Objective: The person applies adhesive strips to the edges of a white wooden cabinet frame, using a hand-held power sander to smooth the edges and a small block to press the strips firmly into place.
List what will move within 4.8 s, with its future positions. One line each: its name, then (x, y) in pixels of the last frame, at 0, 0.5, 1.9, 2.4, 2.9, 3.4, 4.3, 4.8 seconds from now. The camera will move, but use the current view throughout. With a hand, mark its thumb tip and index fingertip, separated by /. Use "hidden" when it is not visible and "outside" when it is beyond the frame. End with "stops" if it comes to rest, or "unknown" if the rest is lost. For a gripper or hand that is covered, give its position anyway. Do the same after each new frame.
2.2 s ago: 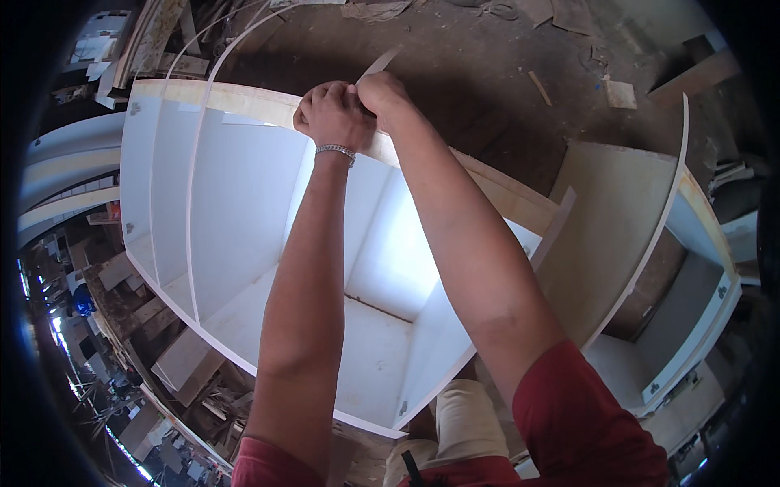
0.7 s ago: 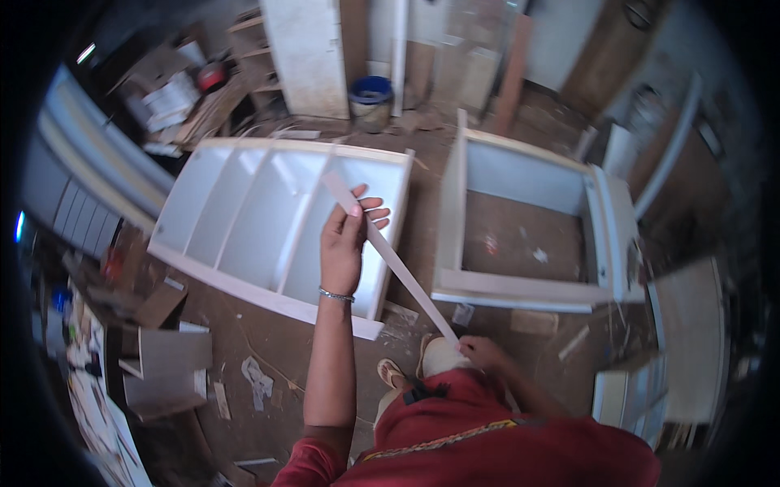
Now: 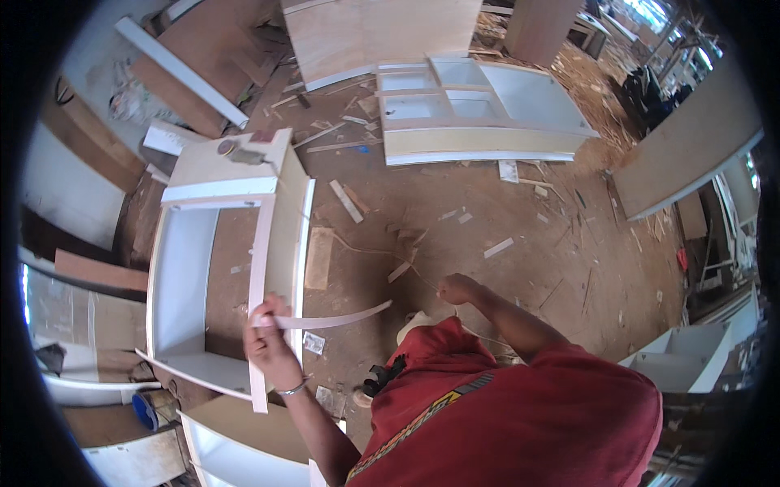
pale pink edge-banding strip: (327, 321) (411, 172) (536, 74) (502, 83) (470, 93) stops
left hand: (262, 319)/(263, 306) (401, 152)/(407, 150) (527, 67)/(527, 73) (480, 76)/(478, 80) (449, 88)/(441, 93) stops
right hand: (435, 296)/(440, 293) (432, 191)/(426, 200) (551, 81)/(549, 81) (523, 85)/(521, 86) (488, 91)/(487, 91) (483, 91)/(482, 91) stops

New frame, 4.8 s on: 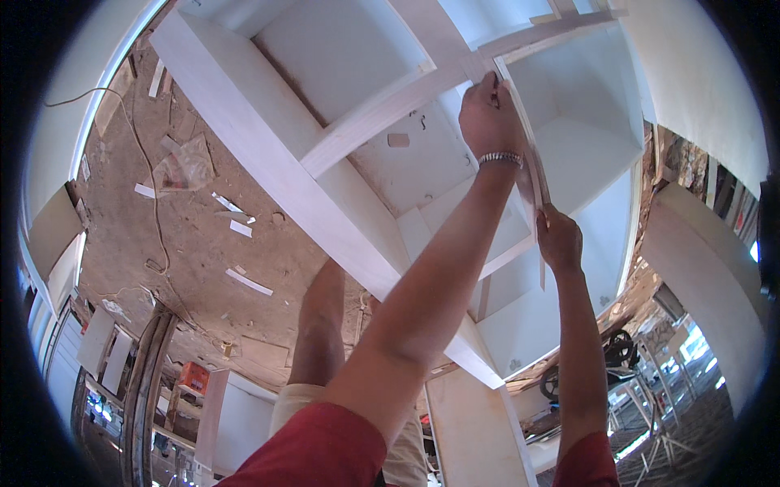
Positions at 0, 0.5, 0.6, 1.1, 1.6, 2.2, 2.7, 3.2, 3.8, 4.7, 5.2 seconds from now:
pale pink edge-banding strip: (536, 177) (533, 153) (531, 149) (521, 141) (540, 193) (548, 195) (548, 196) (550, 200) (553, 230) (524, 175) (515, 139)
left hand: (505, 86)/(493, 76) (501, 84)/(484, 66) (501, 86)/(485, 69) (503, 89)/(488, 66) (524, 121)/(511, 123) (526, 143)/(516, 135) (527, 152)/(514, 133) (544, 184)/(532, 171) (530, 171)/(528, 166) (527, 174)/(531, 166) (512, 186)/(532, 159)
right hand: (540, 213)/(545, 213) (517, 148)/(529, 126) (513, 149)/(528, 131) (511, 126)/(524, 134) (533, 165)/(531, 158) (534, 172)/(535, 158) (536, 172)/(539, 156) (548, 203)/(550, 201) (548, 208)/(549, 207) (548, 224)/(548, 210) (523, 165)/(534, 158)

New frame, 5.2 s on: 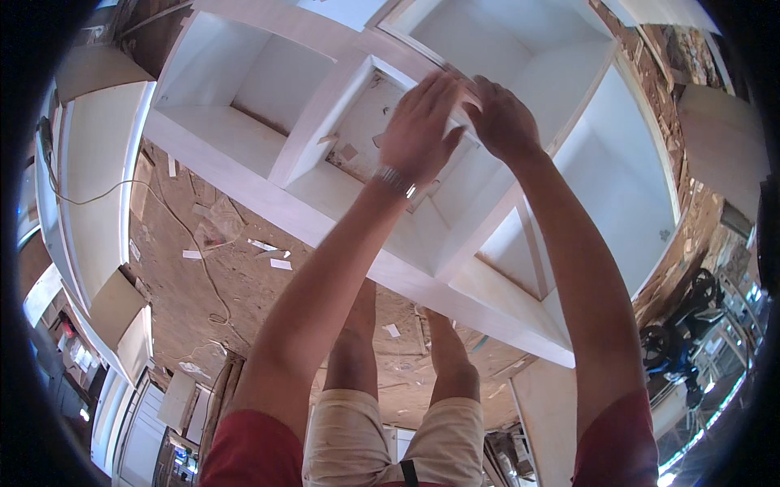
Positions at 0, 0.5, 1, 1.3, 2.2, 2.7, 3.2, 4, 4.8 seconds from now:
pale pink edge-banding strip: (469, 88) (463, 77) (431, 51) (441, 63) (473, 105) stops
left hand: (453, 124)/(453, 87) (254, 200)/(248, 182) (275, 132)/(268, 130) (275, 133)/(271, 138) (300, 384)/(295, 380) (263, 427)/(264, 418) (268, 415)/(269, 412) (64, 180)/(68, 168) (74, 106)/(73, 115)
right hand: (468, 103)/(478, 91) (429, 62)/(443, 60) (393, 38)/(412, 35) (389, 40)/(411, 41) (438, 378)/(440, 369) (446, 360)/(450, 355) (281, 344)/(293, 333) (233, 266)/(239, 260) (98, 293)/(107, 296)

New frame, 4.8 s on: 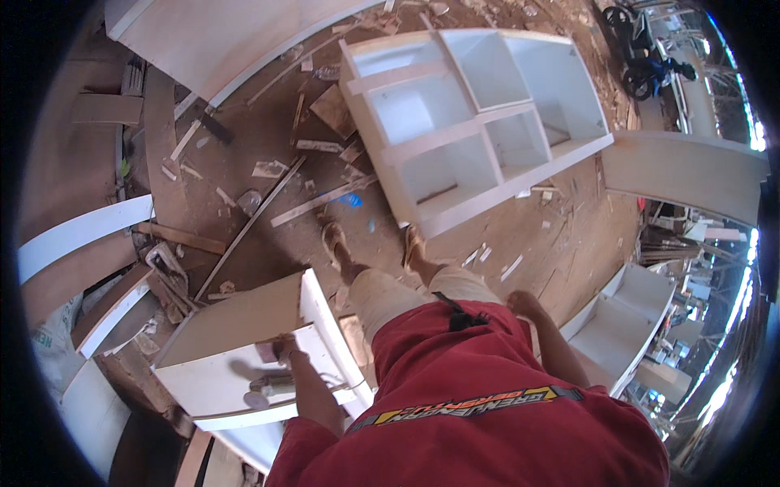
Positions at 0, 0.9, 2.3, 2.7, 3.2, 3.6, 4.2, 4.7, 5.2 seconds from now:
small wooden block with reddish face: (269, 351) (562, 172) (509, 106) (524, 103) (534, 103) (525, 105) (509, 124) (551, 222) (516, 312)
left hand: (285, 333)/(281, 347) (500, 206)/(501, 184) (468, 110)/(469, 111) (467, 110)/(470, 112) (467, 112)/(472, 112) (464, 111)/(467, 112) (459, 111)/(469, 102) (470, 237)/(457, 223) (475, 300)/(453, 286)
right hand: (501, 305)/(501, 304) (502, 191)/(505, 184) (491, 117)/(493, 120) (510, 111)/(510, 116) (529, 106)/(529, 112) (525, 100)/(527, 106) (477, 127)/(477, 128) (515, 224)/(511, 223) (487, 298)/(469, 305)

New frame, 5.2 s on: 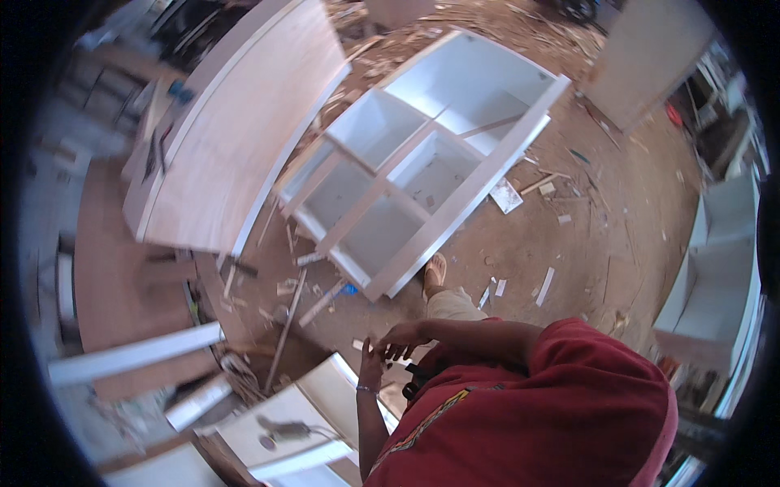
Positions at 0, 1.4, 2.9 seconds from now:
small wooden block with reddish face: (380, 351) (327, 453) (465, 215)
left hand: (381, 347)/(372, 339) (339, 444)/(334, 454) (479, 212)/(473, 216)
right hand: (377, 342)/(382, 353) (551, 320)/(554, 313) (460, 171)/(449, 159)

